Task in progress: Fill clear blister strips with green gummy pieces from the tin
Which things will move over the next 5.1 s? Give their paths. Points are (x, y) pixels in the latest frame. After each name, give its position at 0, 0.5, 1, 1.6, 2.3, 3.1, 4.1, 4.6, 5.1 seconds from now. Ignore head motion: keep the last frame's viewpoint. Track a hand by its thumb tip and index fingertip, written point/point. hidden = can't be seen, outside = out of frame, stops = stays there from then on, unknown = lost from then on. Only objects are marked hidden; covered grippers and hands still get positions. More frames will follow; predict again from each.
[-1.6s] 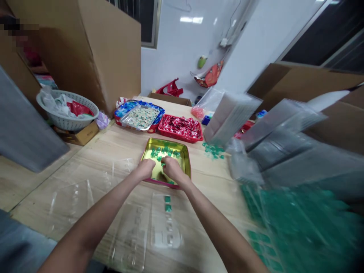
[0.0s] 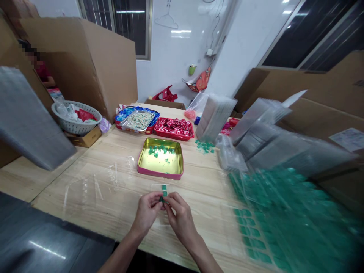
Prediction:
clear blister strip: (164, 207) (164, 207) (164, 207) (164, 207) (164, 207) (164, 207) (199, 204) (208, 189) (208, 189)
clear blister strip: (140, 209) (140, 209) (140, 209) (140, 209) (140, 209) (140, 209) (137, 220) (158, 200) (157, 212)
few green gummy pieces: (162, 199) (164, 202) (165, 210) (167, 209) (166, 199) (166, 199) hidden hidden hidden
left hand: (165, 204)/(165, 195) (165, 206)/(166, 197) (165, 209)/(166, 201) (164, 212)/(166, 211) (163, 211)/(169, 213) (163, 204)/(169, 206) (137, 219)/(143, 217) (159, 210)/(163, 212) (163, 196)/(161, 203)
right hand: (167, 202)/(160, 200) (168, 205)/(165, 207) (166, 209)/(168, 208) (171, 211)/(172, 211) (175, 194)/(174, 196) (169, 159)/(166, 157) (199, 217)/(198, 223) (175, 159)/(170, 153) (166, 157)/(163, 155)

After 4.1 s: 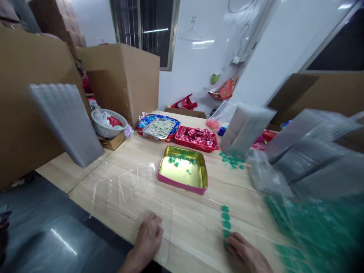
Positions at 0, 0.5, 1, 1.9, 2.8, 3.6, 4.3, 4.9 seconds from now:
clear blister strip: (226, 227) (236, 212) stops
clear blister strip: (156, 231) (177, 213) (176, 227) stops
few green gummy pieces: hidden hidden (184, 165) (184, 228) (172, 208) (181, 218) (182, 217) (182, 212)
left hand: (157, 230)/(163, 229) (178, 225)/(183, 228) (184, 210)/(181, 217) (187, 231)/(183, 231) (166, 185)/(175, 193) (181, 206)/(180, 210) (183, 215)/(179, 211) (173, 210)/(172, 207)
right hand: (227, 243)/(225, 251) (197, 171)/(192, 164) (186, 168)/(183, 165) (186, 230)/(186, 226) (183, 207)/(178, 208) (186, 221)/(182, 217) (182, 222)/(182, 215) (187, 215)/(183, 211)

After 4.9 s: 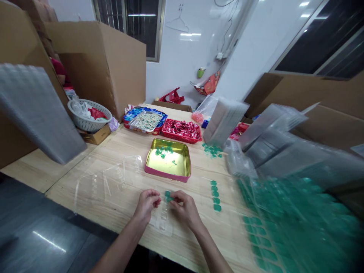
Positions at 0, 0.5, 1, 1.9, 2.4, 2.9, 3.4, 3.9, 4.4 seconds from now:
handful of green gummy pieces: hidden hidden hidden (160, 151) (160, 150) (163, 200) (158, 217) (157, 215) (156, 220)
left hand: (160, 198)/(160, 196) (167, 201)/(167, 200) (161, 196)/(160, 196) (160, 192)/(160, 196) unknown
right hand: (173, 201)/(170, 198) (172, 201)/(169, 200) (173, 202)/(168, 202) (169, 165)/(167, 162) (163, 155)/(159, 154) (169, 204)/(162, 191) (171, 212)/(170, 209) (170, 220)/(171, 219) (168, 223)/(169, 223)

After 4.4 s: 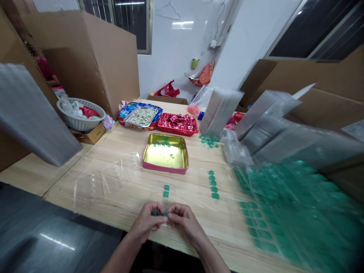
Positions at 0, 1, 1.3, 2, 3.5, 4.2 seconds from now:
handful of green gummy pieces: (155, 213) (153, 198) (155, 202) (150, 214) (158, 209) (165, 207)
left hand: (166, 218)/(163, 215) (155, 183)/(160, 193) (149, 182)/(161, 190) (152, 192)/(158, 202) (154, 192)/(160, 196) (163, 207)/(166, 210)
right hand: (167, 214)/(168, 215) (169, 199)/(162, 200) (167, 201)/(160, 192) (169, 204)/(165, 207) (162, 212)/(156, 209) (171, 205)/(167, 209)

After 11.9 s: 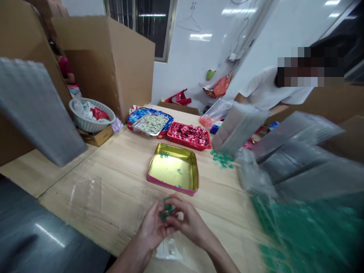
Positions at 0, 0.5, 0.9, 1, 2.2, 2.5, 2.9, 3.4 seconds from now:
handful of green gummy pieces: (166, 212) (161, 244) (158, 240) (158, 240) (158, 242) (157, 245) (158, 239) (157, 249)
green gummy piece: hidden (174, 230) (171, 207) (170, 207) (167, 214) stops
green gummy piece: hidden hidden hidden hidden (166, 239) (172, 235) (171, 243) (171, 225)
left hand: (159, 200)/(170, 206) (168, 229)/(168, 232) (164, 227)/(164, 230) (165, 226)/(165, 229) (163, 227)/(164, 228) (167, 232)/(165, 236) (172, 243)/(168, 242) (169, 236)/(166, 241)
right hand: (169, 214)/(164, 205) (175, 237)/(175, 225) (174, 209)/(169, 206) (173, 209)/(167, 206) (173, 243)/(166, 242) (175, 237)/(172, 228) (174, 239)/(169, 235) (170, 230)/(169, 228)

